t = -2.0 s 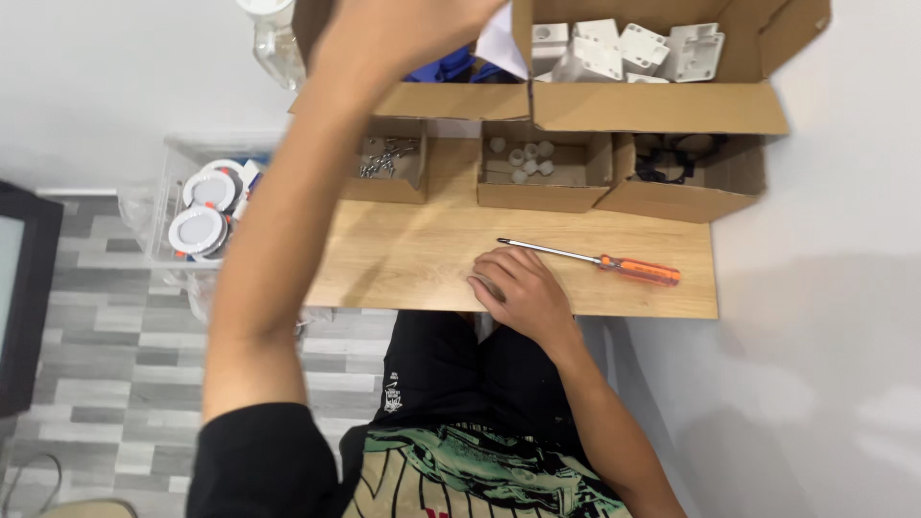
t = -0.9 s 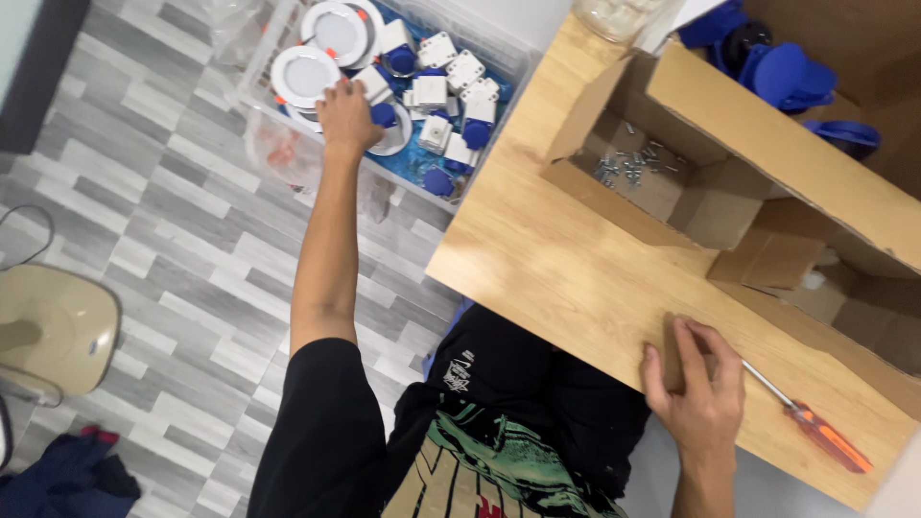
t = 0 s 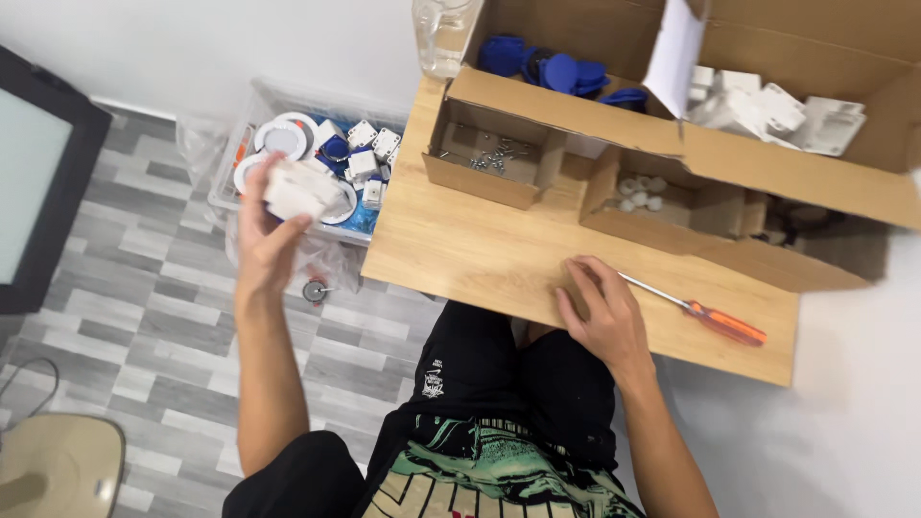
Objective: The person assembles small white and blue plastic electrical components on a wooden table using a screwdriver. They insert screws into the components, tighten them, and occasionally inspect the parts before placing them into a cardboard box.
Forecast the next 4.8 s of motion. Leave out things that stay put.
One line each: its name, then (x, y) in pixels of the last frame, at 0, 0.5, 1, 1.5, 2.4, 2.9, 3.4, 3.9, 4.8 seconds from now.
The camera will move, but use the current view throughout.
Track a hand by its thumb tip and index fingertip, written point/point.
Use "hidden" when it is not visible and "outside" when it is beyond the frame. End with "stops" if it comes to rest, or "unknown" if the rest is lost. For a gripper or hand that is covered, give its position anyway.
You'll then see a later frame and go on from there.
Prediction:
white and blue plastic socket: (301, 191) (549, 276) (570, 299) (567, 295) (567, 299) (569, 303) (573, 309) (577, 313) (565, 301)
small white plastic cap: hidden (588, 298) (620, 330) (625, 319) (621, 293) (623, 288) (643, 287) (662, 264) (708, 207)
left hand: (316, 216)/(276, 156) (564, 310)/(581, 267) (576, 332)/(614, 298) (604, 316)/(601, 294) (600, 312)/(594, 287) (599, 310)/(590, 298) (600, 304)/(615, 287) (610, 306)/(625, 293) (649, 237)/(646, 217)
right hand: (560, 286)/(568, 263) (601, 301)/(609, 276) (575, 319)/(599, 276) (573, 318)/(596, 279) (568, 314)/(603, 269) stops

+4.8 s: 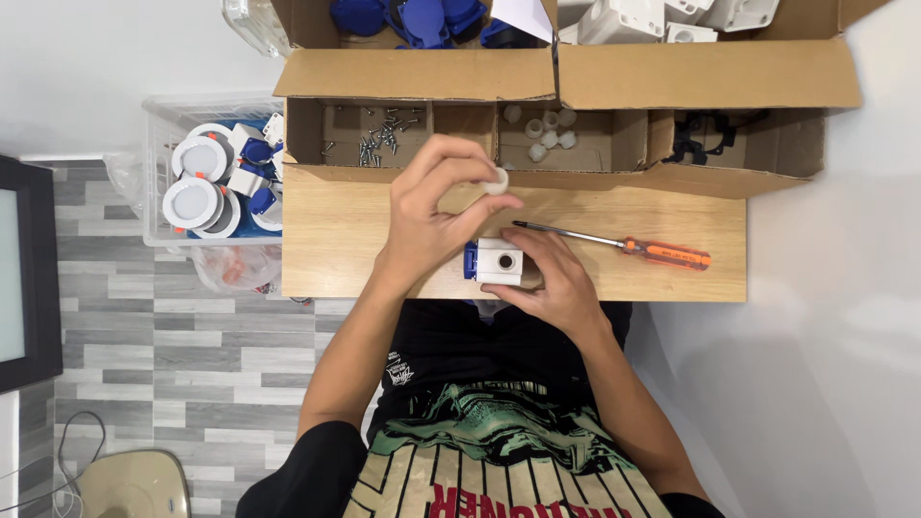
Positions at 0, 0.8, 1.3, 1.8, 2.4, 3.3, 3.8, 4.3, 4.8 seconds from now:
white and blue plastic socket: (494, 262) (492, 260) (490, 268) (468, 254) (481, 254) stops
orange-handled screwdriver: (623, 245) (623, 245) (622, 249) (647, 275) (625, 295) stops
left hand: (517, 195)/(504, 176) (517, 184)/(509, 191) (465, 291)/(507, 280) (479, 283)/(482, 239) (508, 276)/(486, 236) (506, 277)/(487, 238) (505, 278)/(486, 238) (503, 282)/(487, 237) (492, 280)/(486, 237)
right hand: (485, 281)/(504, 232) (495, 292)/(519, 236) (650, 270)/(669, 247) (693, 299)/(702, 286) (683, 306)/(684, 297) (651, 318)/(659, 302) (660, 312)/(666, 289) (653, 304)/(650, 293) (666, 308)/(657, 285)

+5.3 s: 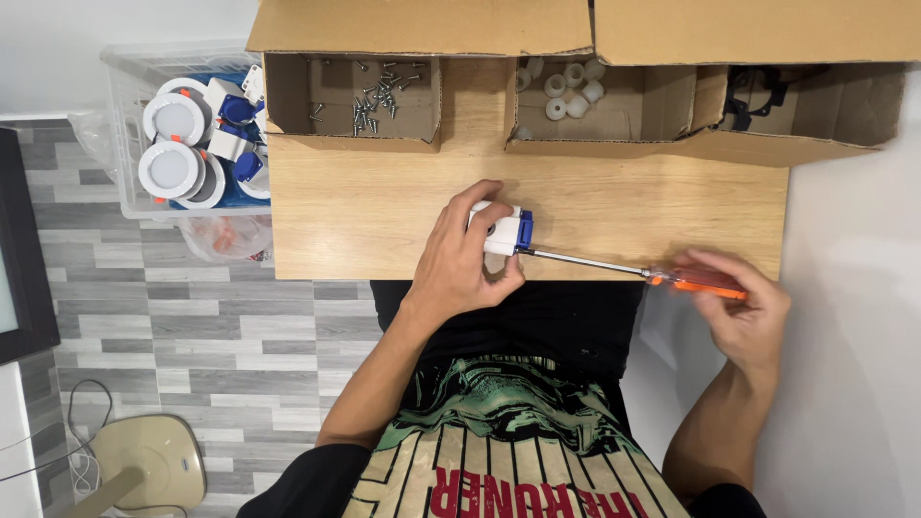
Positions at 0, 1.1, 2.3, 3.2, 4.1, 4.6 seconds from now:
right hand: (692, 284)/(695, 259) (693, 296)/(706, 271) (701, 296)/(719, 279) (707, 288)/(709, 272) (706, 285)/(705, 276) (712, 275)/(698, 275)

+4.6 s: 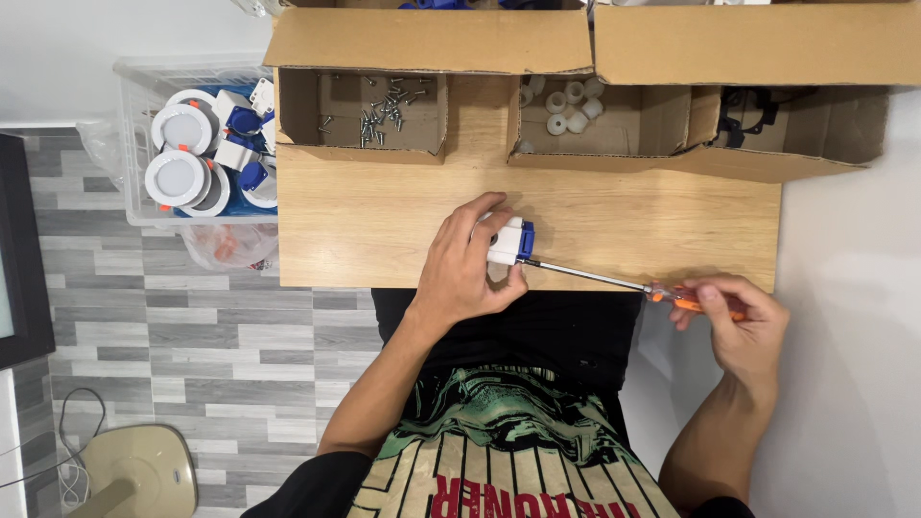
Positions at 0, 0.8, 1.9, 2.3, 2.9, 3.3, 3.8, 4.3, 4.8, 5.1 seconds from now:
orange-handled screwdriver: (649, 289) (674, 292) (703, 271) (689, 277) (657, 280) (651, 282) stops
left hand: (520, 264)/(508, 212) (535, 271)/(539, 263) (535, 271)/(514, 215) (520, 257)/(517, 233) (537, 269)/(526, 240) stops
right hand: (704, 288)/(691, 288) (727, 316)/(740, 308) (764, 301)/(768, 285) (769, 298)/(756, 285) (732, 298)/(722, 284) (724, 289)/(705, 282) (691, 307)/(701, 296) (696, 291)/(690, 281) (691, 299)/(698, 279) (695, 289)/(693, 282)

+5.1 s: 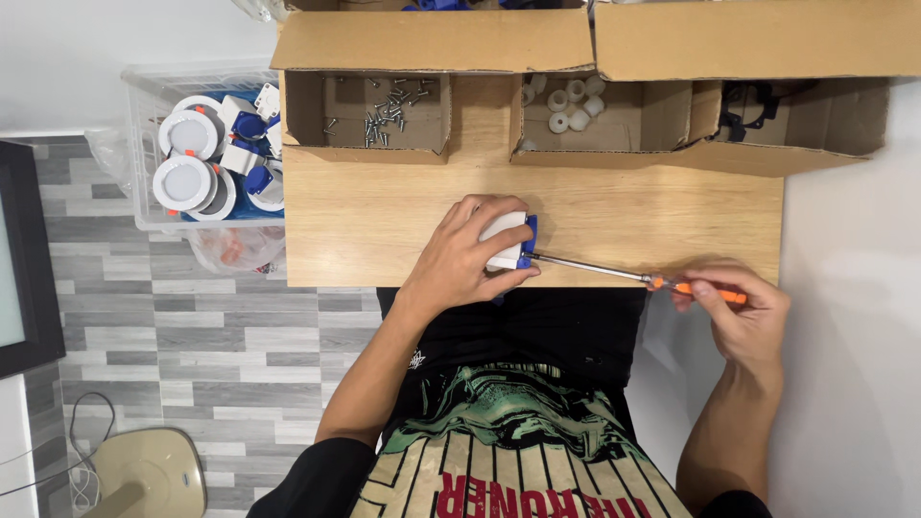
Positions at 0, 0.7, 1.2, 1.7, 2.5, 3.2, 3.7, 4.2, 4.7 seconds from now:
left hand: (540, 270)/(529, 235) (521, 258)/(529, 236) (520, 256)/(528, 234) (522, 259)/(529, 235) (520, 254)/(528, 234) (521, 253)/(527, 235) (519, 252)/(526, 233) (520, 253)/(527, 233) (528, 254)/(528, 241)
right hand: (695, 284)/(693, 277) (685, 292)/(692, 284) (702, 278)/(680, 277) (675, 307)/(701, 287) (685, 301)/(703, 285) (685, 301)/(694, 278) (682, 301)/(691, 289) (691, 295)/(697, 285) (694, 297)/(696, 281)

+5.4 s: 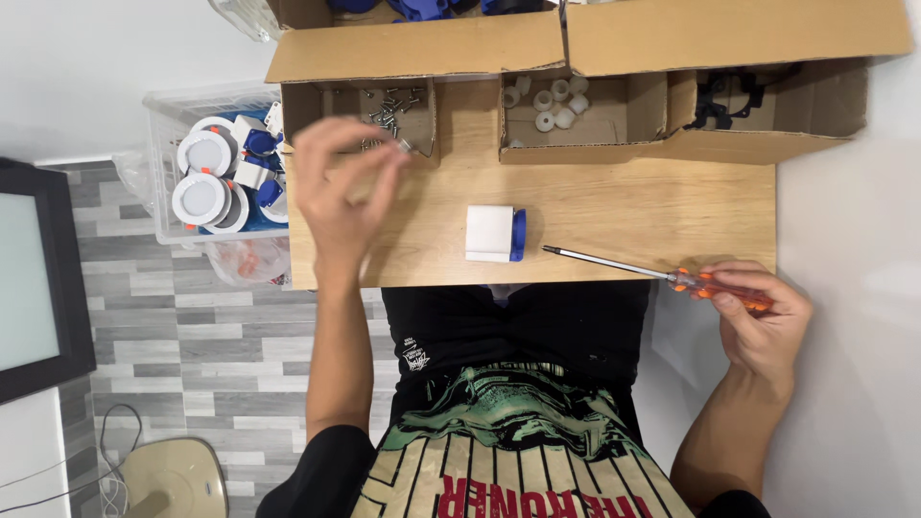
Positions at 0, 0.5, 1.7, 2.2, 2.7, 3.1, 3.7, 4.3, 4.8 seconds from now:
orange-handled screwdriver: (672, 276) (678, 262) (657, 276) stops
left hand: (405, 151)/(396, 154) (510, 244)/(491, 205) (536, 260)/(521, 235) stops
right hand: (717, 294)/(723, 280) (731, 295)/(734, 274) (731, 285)/(724, 275) (722, 275)/(706, 270) (697, 299)/(711, 279) (715, 269)/(693, 261) (707, 272)/(693, 262) (706, 273)/(695, 259) (692, 290)/(698, 265)

